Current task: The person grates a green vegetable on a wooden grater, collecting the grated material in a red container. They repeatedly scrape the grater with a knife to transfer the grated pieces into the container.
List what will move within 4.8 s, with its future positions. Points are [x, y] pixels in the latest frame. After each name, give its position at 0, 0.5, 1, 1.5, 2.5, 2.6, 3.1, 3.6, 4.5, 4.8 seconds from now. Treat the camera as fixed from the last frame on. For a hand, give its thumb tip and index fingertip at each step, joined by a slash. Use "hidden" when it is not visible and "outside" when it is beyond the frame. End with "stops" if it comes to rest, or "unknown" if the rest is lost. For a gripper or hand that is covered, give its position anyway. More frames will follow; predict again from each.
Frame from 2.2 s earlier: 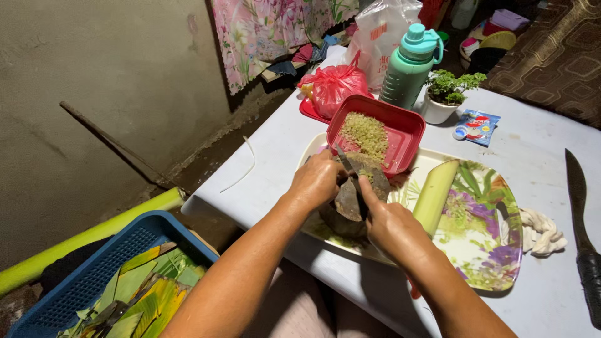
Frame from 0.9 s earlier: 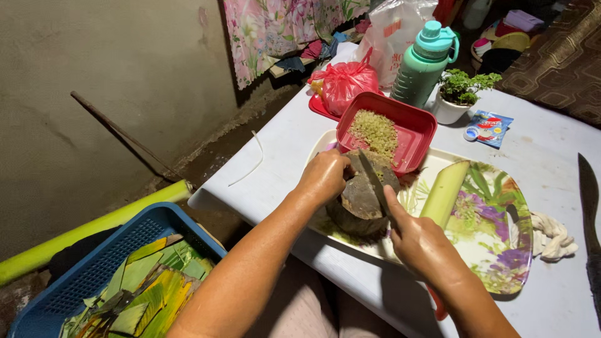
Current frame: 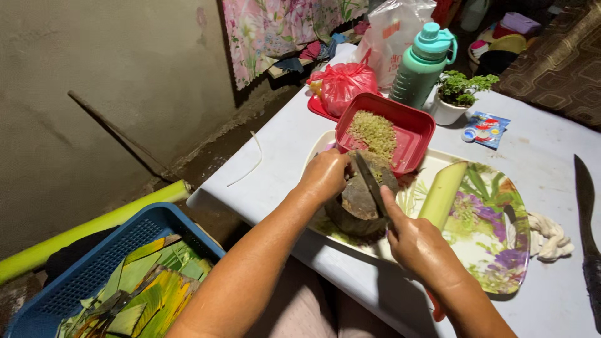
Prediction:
orange-handled knife: [386, 218] [369, 209] [387, 234] [397, 235] [385, 215] [386, 218] [379, 215] [388, 217] [387, 219] [381, 222]
left hand: [339, 179]/[347, 172] [343, 178]/[348, 173] [343, 164]/[339, 162] [344, 166]/[343, 164] [350, 173]/[350, 168] [349, 172]/[349, 170] [339, 176]/[350, 173] [337, 176]/[347, 171] [347, 174]/[344, 172] [345, 175]/[348, 173]
right hand: [390, 232]/[385, 184] [375, 218]/[371, 174] [385, 242]/[384, 200] [396, 245]/[391, 201] [389, 228]/[383, 182] [390, 232]/[387, 189] [386, 229]/[377, 185] [392, 228]/[384, 184] [392, 234]/[385, 188] [388, 239]/[377, 189]

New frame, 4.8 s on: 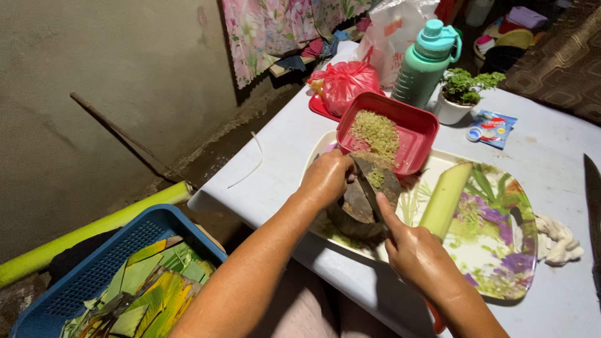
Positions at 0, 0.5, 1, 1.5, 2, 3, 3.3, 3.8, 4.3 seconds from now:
orange-handled knife: [383, 223] [374, 214] [378, 213] [374, 213] [388, 219] [383, 219] [372, 216] stops
right hand: [390, 241]/[379, 190] [381, 225]/[375, 179] [383, 224]/[379, 177] [380, 226]/[375, 179] [394, 229]/[387, 184] [391, 236]/[381, 185] [382, 231]/[375, 184] [387, 230]/[381, 181] [384, 230]/[375, 181]

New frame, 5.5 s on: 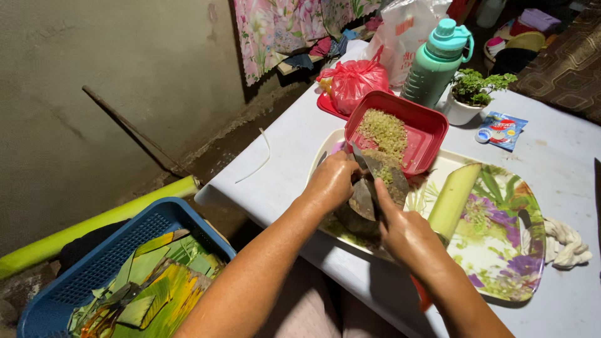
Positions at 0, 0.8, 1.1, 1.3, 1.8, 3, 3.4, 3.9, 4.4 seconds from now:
orange-handled knife: [378, 211] [371, 212] [392, 222] [390, 223] [378, 213] [392, 225] [378, 220] [386, 222] [377, 218]
right hand: [381, 223]/[380, 179] [377, 220]/[374, 175] [393, 236]/[392, 187] [392, 239]/[388, 187] [382, 220]/[378, 174] [392, 235]/[393, 185] [381, 235]/[380, 183] [389, 232]/[388, 186] [380, 227]/[377, 183]

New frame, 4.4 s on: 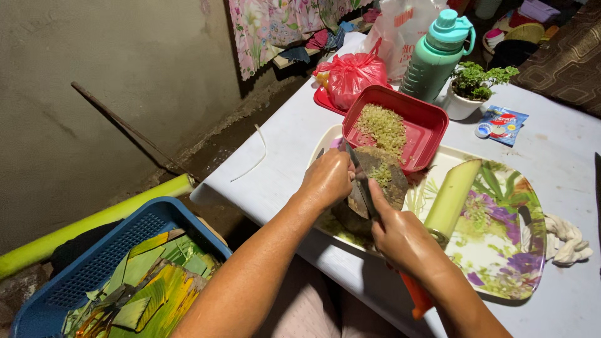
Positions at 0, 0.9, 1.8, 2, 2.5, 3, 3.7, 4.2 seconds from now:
orange-handled knife: [374, 215] [415, 215] [439, 222] [482, 243] [441, 220] [426, 228] [394, 226] [377, 222]
small heap of chopped green bits: [380, 176] [380, 176] [380, 176] [380, 176] [380, 176] [380, 176] [373, 173] [360, 169]
left hand: [350, 175]/[349, 173] [354, 171]/[349, 164] [370, 171]/[387, 168] [363, 167]/[377, 156] [360, 163]/[367, 148] [339, 174]/[349, 159] [354, 174]/[361, 162] [351, 175]/[360, 157]
right hand: [377, 224]/[374, 179] [408, 224]/[413, 176] [438, 246]/[464, 184] [467, 242]/[473, 207] [435, 221]/[432, 190] [424, 229]/[422, 197] [392, 228]/[399, 198] [375, 223]/[382, 194]

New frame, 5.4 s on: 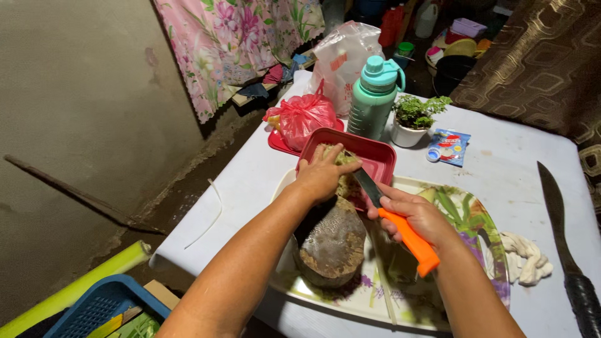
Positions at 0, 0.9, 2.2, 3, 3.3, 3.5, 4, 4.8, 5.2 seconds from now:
orange-handled knife: [381, 205] [388, 235] [346, 281] [337, 288] [329, 286] [337, 276] [374, 246] [418, 266] [457, 302]
thin pale green stalk strip: [383, 277] [383, 277] [383, 277] [383, 277] [383, 277] [383, 277] [383, 277] [383, 277] [405, 315]
left hand: [330, 180]/[360, 163] [326, 176]/[324, 172] [306, 213]/[303, 204] [312, 246]/[304, 223] [304, 224]/[301, 220] [310, 210]/[307, 207] [343, 165]/[337, 164] [362, 175]/[352, 169] [403, 229]/[406, 224]
right hand: [385, 200]/[369, 187] [389, 233]/[380, 205] [348, 282]/[344, 246] [338, 293]/[335, 254] [333, 293]/[330, 254] [338, 279]/[336, 242] [378, 245]/[372, 217] [421, 272]/[425, 241] [456, 311]/[466, 277]

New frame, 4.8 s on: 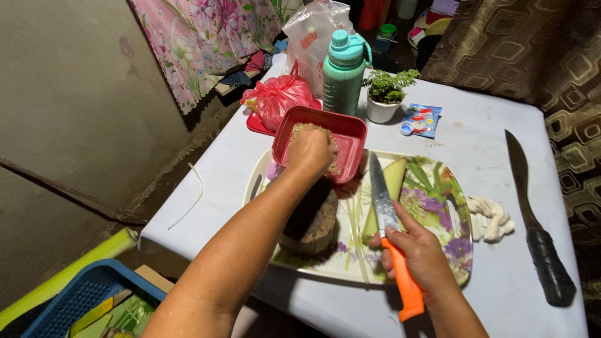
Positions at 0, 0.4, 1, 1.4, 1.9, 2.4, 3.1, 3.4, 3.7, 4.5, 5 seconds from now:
orange-handled knife: [388, 226] [424, 256] [417, 264] [401, 259] [351, 256] [348, 251] [344, 239] [346, 238] [350, 243] [352, 248] [336, 234]
thin pale green stalk strip: [357, 235] [370, 267] [370, 232] [350, 245] [275, 229] [276, 232] [283, 223] [278, 224] stops
left hand: [336, 148]/[327, 143] [377, 196]/[379, 191] [366, 249]/[358, 224] [332, 230]/[339, 215] [258, 215]/[280, 202] [287, 209]/[309, 191] [288, 206]/[311, 190] [287, 206]/[310, 189] [285, 207]/[310, 191] stops
right hand: [389, 229]/[396, 204] [422, 263]/[434, 234] [415, 273]/[427, 243] [396, 265]/[408, 231] [349, 264]/[349, 224] [346, 268]/[344, 227] [351, 262]/[340, 219] [351, 255]/[340, 213] [353, 264]/[345, 219] [358, 268]/[345, 220] [342, 253]/[332, 210]

